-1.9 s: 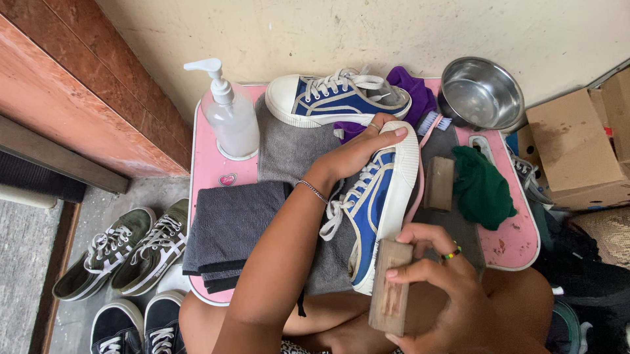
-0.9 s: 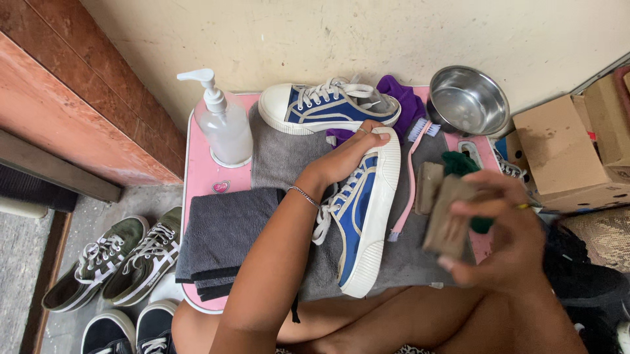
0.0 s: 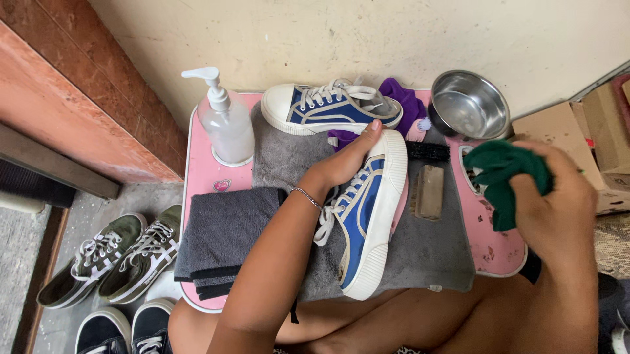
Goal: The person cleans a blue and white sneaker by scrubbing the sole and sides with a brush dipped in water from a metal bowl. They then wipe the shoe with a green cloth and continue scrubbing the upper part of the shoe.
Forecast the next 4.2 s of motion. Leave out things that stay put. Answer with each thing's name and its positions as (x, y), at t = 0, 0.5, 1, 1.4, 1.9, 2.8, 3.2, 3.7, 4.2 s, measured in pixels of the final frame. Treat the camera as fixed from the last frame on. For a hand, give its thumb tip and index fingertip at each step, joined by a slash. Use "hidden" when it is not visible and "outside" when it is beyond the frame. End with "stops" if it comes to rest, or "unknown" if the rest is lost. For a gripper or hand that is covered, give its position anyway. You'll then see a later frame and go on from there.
blue and white sneaker: (372, 213) (367, 220) (372, 205) (372, 210) (371, 214) (400, 183) (395, 173) (382, 181) (378, 201)
green cloth: (504, 177) (386, 146) (378, 235) (355, 307) (487, 184) (485, 178) (485, 178) (485, 178) (463, 184)
left hand: (376, 120)/(387, 124) (382, 118)/(389, 116) (380, 127)/(380, 120) (380, 124)/(384, 120) (379, 126)/(379, 118) (363, 107)/(386, 110) (366, 125)/(390, 122) (351, 151)/(386, 87) (367, 148)/(376, 124)
right hand: (516, 178)/(507, 147) (386, 141)/(386, 127) (371, 243)/(376, 229) (339, 325)/(343, 305) (485, 173)/(498, 163) (431, 173)/(438, 125) (427, 171)/(444, 122) (417, 181)/(416, 143) (446, 179)/(444, 152)

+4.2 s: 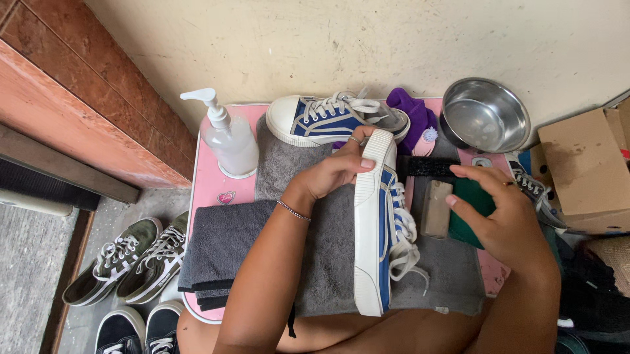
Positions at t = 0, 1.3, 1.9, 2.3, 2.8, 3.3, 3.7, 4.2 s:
blue and white sneaker: (379, 221) (370, 228) (370, 249) (368, 246) (378, 219) (374, 229) (367, 234) (369, 234)
wooden brush with tan bristles: (436, 208) (436, 208) (436, 208) (436, 208) (436, 208) (436, 208) (430, 210) (500, 108)
green cloth: (471, 208) (499, 197) (340, 212) (336, 225) (358, 307) (456, 238) (453, 247) (453, 247)
left hand: (368, 168)/(380, 141) (372, 137)/(396, 139) (378, 142)/(391, 139) (376, 134)/(392, 145) (378, 141)/(382, 151) (373, 143)/(382, 148) (375, 145)/(381, 155) (377, 133)/(388, 158)
right hand: (453, 201)/(452, 172) (488, 211)/(497, 171) (356, 221)/(349, 193) (368, 230)/(352, 192) (398, 302)/(368, 273) (456, 223)/(465, 187) (430, 245)/(431, 202) (492, 104)/(530, 99)

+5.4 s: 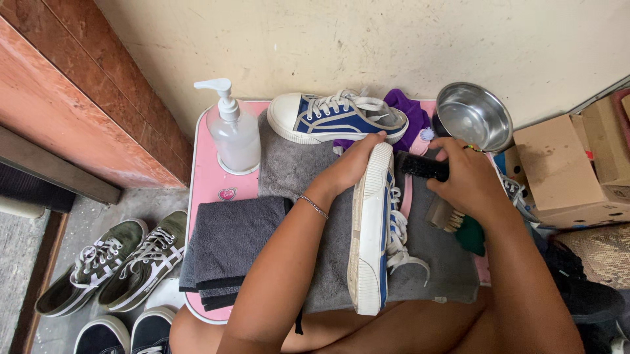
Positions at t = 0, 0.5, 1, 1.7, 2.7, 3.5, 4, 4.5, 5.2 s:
blue and white sneaker: (375, 228) (374, 227) (373, 228) (374, 229) (367, 242) (367, 220) (368, 219) (366, 230) (371, 229)
wooden brush with black bristles: (423, 167) (476, 164) (466, 182) (473, 162) (379, 207) (383, 253) (385, 246) (391, 210) (394, 151)
left hand: (384, 128)/(393, 136) (382, 131)/(382, 147) (382, 132)/(390, 143) (383, 132)/(384, 151) (375, 136)/(382, 151) (378, 142)/(383, 144) (377, 137)/(380, 146) (375, 140)/(377, 144) (375, 133)/(384, 143)
right hand: (432, 185)/(432, 148) (487, 169)/(504, 135) (466, 221)/(482, 146) (461, 197)/(478, 134) (373, 242)/(362, 180) (380, 276)/(361, 223) (383, 268)/(365, 210) (383, 248)/(370, 192) (384, 180)/(383, 122)

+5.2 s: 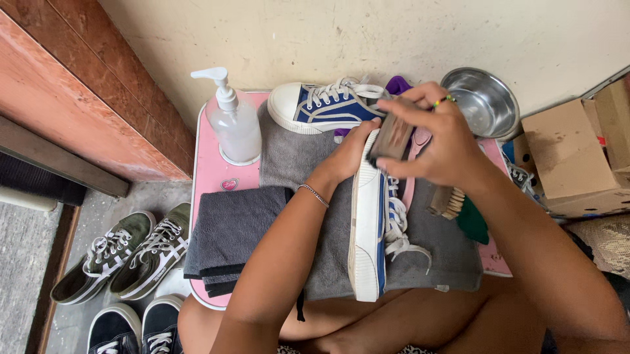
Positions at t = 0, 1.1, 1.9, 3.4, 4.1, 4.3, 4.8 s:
blue and white sneaker: (372, 218) (366, 220) (373, 215) (370, 212) (373, 219) (372, 217) (374, 199)
wooden brush with black bristles: (392, 138) (371, 201) (415, 150) (434, 146) stops
green cloth: (474, 222) (474, 222) (474, 222) (483, 204) (391, 137) (374, 136) (358, 260)
right hand: (382, 167)/(380, 108) (360, 244)/(361, 188) (392, 194)/(410, 146) (474, 206)/(489, 186) (392, 128)/(400, 102) (369, 141)/(369, 119) (354, 272)/(347, 256)

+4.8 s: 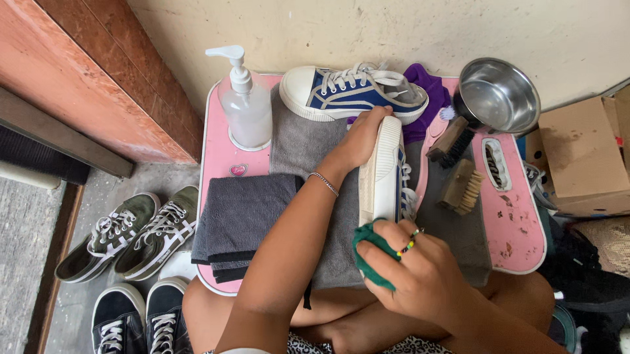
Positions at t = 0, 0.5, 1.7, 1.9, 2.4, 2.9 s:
blue and white sneaker: (384, 192) (383, 203) (379, 209) (380, 207) (364, 201) (375, 192)
green cloth: (374, 254) (385, 311) (513, 178) stops
left hand: (382, 117)/(392, 116) (382, 117)/(390, 115) (390, 98)/(398, 119) (391, 105)/(396, 130) (372, 106)/(395, 119) (370, 95)/(393, 96)
right hand: (366, 265)/(360, 249) (380, 305)/(370, 308) (405, 254)/(435, 277) (411, 220)/(450, 259) (403, 241)/(403, 187) (402, 222)/(398, 167)

